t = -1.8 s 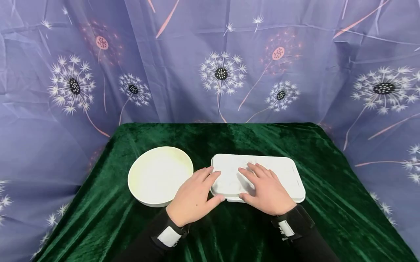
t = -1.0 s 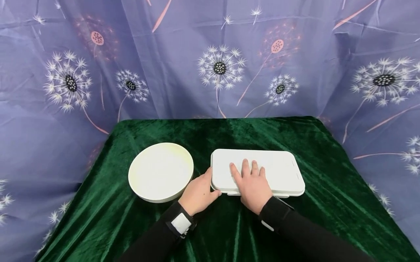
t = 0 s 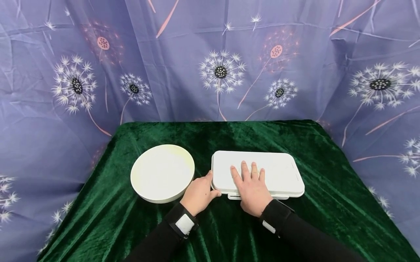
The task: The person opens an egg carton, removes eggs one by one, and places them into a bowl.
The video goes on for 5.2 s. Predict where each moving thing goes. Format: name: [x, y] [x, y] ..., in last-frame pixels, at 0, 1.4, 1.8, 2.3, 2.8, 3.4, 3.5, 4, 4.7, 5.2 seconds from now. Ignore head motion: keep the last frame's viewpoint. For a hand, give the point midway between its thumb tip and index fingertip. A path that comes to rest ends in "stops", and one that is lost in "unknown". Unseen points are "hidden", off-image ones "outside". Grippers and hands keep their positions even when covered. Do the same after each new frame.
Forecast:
white plastic egg carton lid: [257, 172] [257, 170] [260, 163] [260, 148] [256, 134] [250, 132] [248, 133] stops
right hand: [239, 183] [262, 190] [263, 178] [264, 153] [260, 127] [257, 128] [256, 136] [255, 149] [277, 163] [231, 181]

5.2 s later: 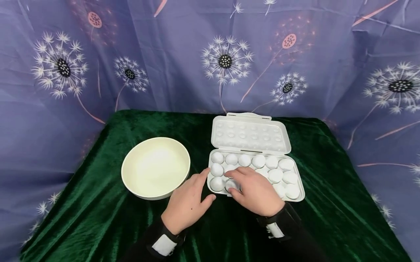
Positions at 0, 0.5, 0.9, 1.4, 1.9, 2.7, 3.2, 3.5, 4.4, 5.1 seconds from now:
white egg: [217, 184] [217, 184] [216, 185] [218, 179] [208, 183] [185, 173] [163, 174] [161, 177] [161, 185] [161, 185]
left hand: [214, 182] [206, 179] [201, 178] [205, 179] [211, 182] [188, 173] [165, 174] [164, 177] [167, 171] [201, 182]
right hand: [230, 183] [219, 184] [219, 183] [219, 179] [211, 180] [219, 178] [226, 178] [226, 179] [232, 179] [231, 183]

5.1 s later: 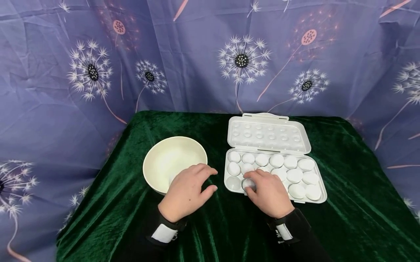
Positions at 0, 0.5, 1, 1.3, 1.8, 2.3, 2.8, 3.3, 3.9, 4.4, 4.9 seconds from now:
white egg: [248, 185] [248, 185] [245, 181] [242, 180] [237, 184] [221, 177] [179, 166] [169, 169] [173, 176] [172, 180] [171, 181]
left hand: [218, 180] [230, 185] [237, 186] [240, 186] [242, 186] [225, 178] [184, 164] [172, 167] [177, 175] [177, 173] [190, 169]
right hand: [248, 182] [247, 183] [244, 181] [242, 179] [240, 178] [241, 177] [246, 176] [249, 177] [247, 178] [251, 178] [260, 177]

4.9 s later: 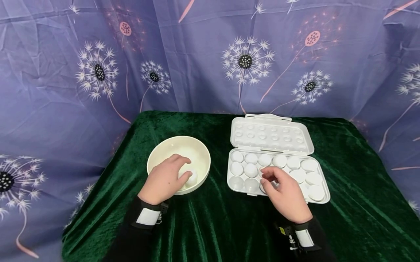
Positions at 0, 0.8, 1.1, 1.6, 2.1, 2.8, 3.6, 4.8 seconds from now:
white egg: [236, 169] [236, 169] [236, 169] [236, 166] [236, 168] [227, 169] [220, 163] [199, 163]
left hand: [193, 168] [234, 182] [238, 182] [238, 182] [232, 176] [233, 169] [225, 163] [202, 165]
right hand: [264, 176] [257, 174] [242, 169] [239, 169] [240, 167] [232, 168] [229, 162] [240, 167]

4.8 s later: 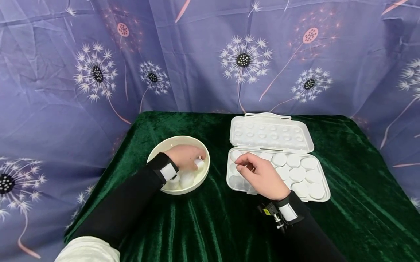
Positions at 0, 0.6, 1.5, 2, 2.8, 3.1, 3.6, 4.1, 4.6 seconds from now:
white egg: [198, 163] [198, 166] hidden hidden hidden hidden hidden [193, 173] [193, 173]
white egg: [236, 155] [236, 155] [236, 155] [233, 155] [230, 152] [224, 153] [220, 154] [199, 147] [196, 152]
left hand: [201, 164] [205, 165] [212, 156] [219, 158] [225, 156] [226, 156] [226, 154] [205, 149] [200, 153]
right hand: [238, 166] [242, 165] [236, 151] [236, 155] [232, 153] [227, 152] [223, 153] [228, 150] [230, 152]

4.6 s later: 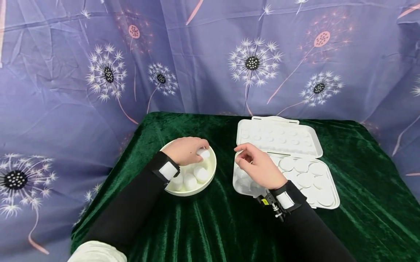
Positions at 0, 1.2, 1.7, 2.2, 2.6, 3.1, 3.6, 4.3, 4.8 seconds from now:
white egg: [203, 154] [203, 165] stops
white egg: [256, 174] [256, 174] [256, 174] [256, 174] [253, 172] [254, 169] [239, 165] [231, 163] [219, 158]
left hand: [207, 155] [211, 157] [224, 162] [232, 166] [233, 167] [234, 167] [238, 166] [236, 163] [223, 158]
right hand: [237, 155] [245, 159] [257, 155] [253, 167] [255, 175] [254, 169] [239, 165] [234, 160] [234, 157]

